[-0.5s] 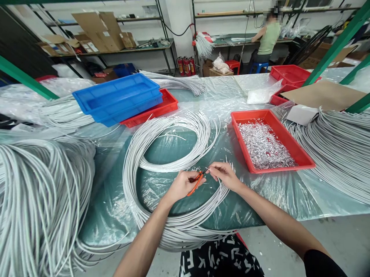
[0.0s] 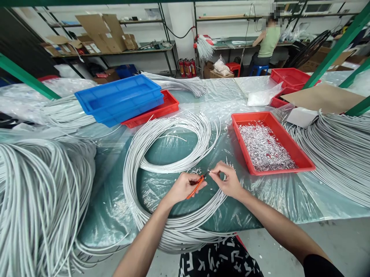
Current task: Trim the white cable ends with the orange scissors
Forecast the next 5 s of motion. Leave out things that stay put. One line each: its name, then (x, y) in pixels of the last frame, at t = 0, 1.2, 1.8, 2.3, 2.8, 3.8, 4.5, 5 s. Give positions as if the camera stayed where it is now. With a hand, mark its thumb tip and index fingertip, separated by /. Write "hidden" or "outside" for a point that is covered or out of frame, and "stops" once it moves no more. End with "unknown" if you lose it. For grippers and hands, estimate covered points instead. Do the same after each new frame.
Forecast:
orange scissors: (198, 185) (199, 184) (198, 185) (197, 186) (197, 187) (189, 183) stops
white cable: (221, 189) (223, 193) (222, 194) (222, 192) (221, 193) stops
left hand: (207, 184)/(198, 190) (207, 185)/(197, 188) (207, 186)/(195, 190) (206, 186)/(195, 191) (208, 187)/(198, 193) (204, 182)/(199, 187) (205, 181)/(202, 182) (204, 180)/(200, 184)
right hand: (210, 173)/(213, 179) (210, 178)/(218, 183) (209, 179)/(217, 184) (208, 176)/(210, 181) (211, 174)/(211, 181) (205, 182)/(207, 189) (204, 179)/(206, 185) (205, 177)/(204, 186)

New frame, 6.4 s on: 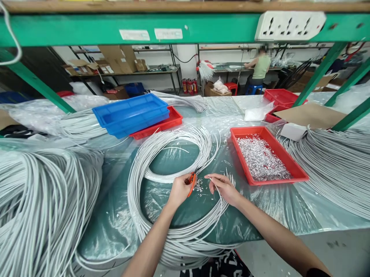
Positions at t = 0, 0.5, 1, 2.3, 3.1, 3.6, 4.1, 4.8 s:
white cable: (220, 199) (250, 225) (256, 238) (240, 269) hidden hidden hidden hidden
white cable: hidden hidden hidden hidden hidden (228, 190) (222, 192) (230, 202)
right hand: (211, 178)/(205, 178) (261, 209)/(257, 203) (273, 228)/(272, 223) (247, 269)/outside (235, 189)/(234, 181) (224, 182)/(226, 174) (215, 175)/(212, 175) (236, 193)/(234, 194)

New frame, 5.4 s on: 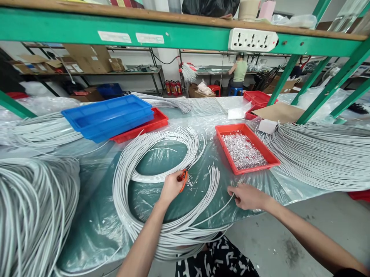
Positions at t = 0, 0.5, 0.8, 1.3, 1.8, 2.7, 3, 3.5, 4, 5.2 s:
orange scissors: (184, 178) (186, 178) (182, 178) (181, 180) (184, 181) (189, 183) stops
white cable: (227, 204) (220, 196) (206, 184) (209, 194) (209, 196) (210, 186) stops
left hand: (187, 176)/(183, 182) (187, 176)/(182, 183) (187, 174)/(183, 180) (192, 175)/(190, 177) (195, 176)/(191, 182) (196, 181)/(190, 187) (197, 182)/(191, 189) (197, 183)/(189, 189) (197, 183)/(189, 188) (198, 185)/(188, 192)
right hand: (238, 199)/(233, 197) (223, 190)/(219, 186) (201, 171)/(202, 166) (195, 177)/(192, 177) (193, 179)/(193, 186) (199, 171)/(197, 178) (199, 171)/(197, 179) (199, 172)/(197, 180) (199, 173)/(197, 180) (199, 175)/(202, 180)

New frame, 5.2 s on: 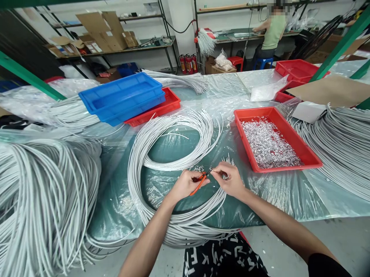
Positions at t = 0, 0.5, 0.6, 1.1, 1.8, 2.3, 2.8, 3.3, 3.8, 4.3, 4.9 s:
orange scissors: (201, 181) (200, 183) (200, 183) (201, 183) (200, 184) (200, 183) (199, 183) (201, 184) (195, 180) (195, 180) (192, 180)
left hand: (209, 182)/(198, 188) (209, 185)/(195, 187) (209, 184)/(195, 187) (210, 185)/(197, 187) (210, 185)/(195, 186) (209, 185)/(194, 186) (208, 185)/(194, 187) (210, 185)/(198, 189) (207, 178)/(206, 177) (208, 179)/(203, 183) (207, 179)/(203, 186)
right hand: (211, 172)/(214, 178) (212, 174)/(219, 182) (213, 176)/(222, 181) (213, 174)/(222, 181) (213, 174)/(222, 181) (213, 174)/(221, 181) (211, 175)/(213, 181) (215, 172)/(214, 181) (212, 174)/(211, 179) (209, 178)/(209, 184) (207, 182)/(208, 186)

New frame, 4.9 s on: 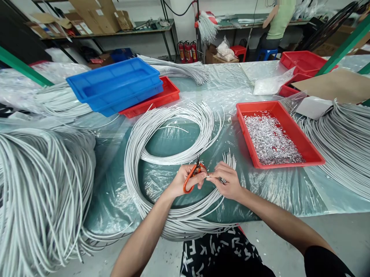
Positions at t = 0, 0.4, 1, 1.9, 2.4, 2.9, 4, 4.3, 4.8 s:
orange scissors: (192, 175) (193, 177) (191, 175) (194, 174) (201, 177) (200, 178) (202, 177) (202, 176) (196, 173)
white cable: (223, 192) (223, 191) (222, 189) (223, 184) stops
left hand: (208, 175)/(203, 182) (208, 176)/(205, 177) (207, 178)/(203, 180) (206, 172)/(203, 172) (208, 177)/(198, 181) (209, 178)/(198, 183) (210, 177)/(203, 180) (210, 175)/(203, 180) (204, 170)/(202, 172)
right hand: (208, 177)/(209, 181) (208, 174)/(210, 180) (207, 177)/(209, 180) (210, 168)/(210, 172) (212, 167)/(214, 169) (211, 169)/(213, 171) stops

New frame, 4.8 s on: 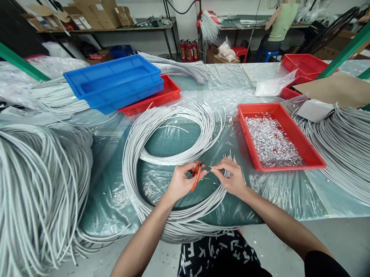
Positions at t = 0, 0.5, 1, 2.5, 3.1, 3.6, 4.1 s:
right hand: (212, 169)/(212, 173) (207, 174)/(209, 178) (207, 175)/(207, 177) (209, 172)/(210, 178) (210, 172)/(209, 175) (211, 169)/(209, 172) (214, 163)/(211, 168)

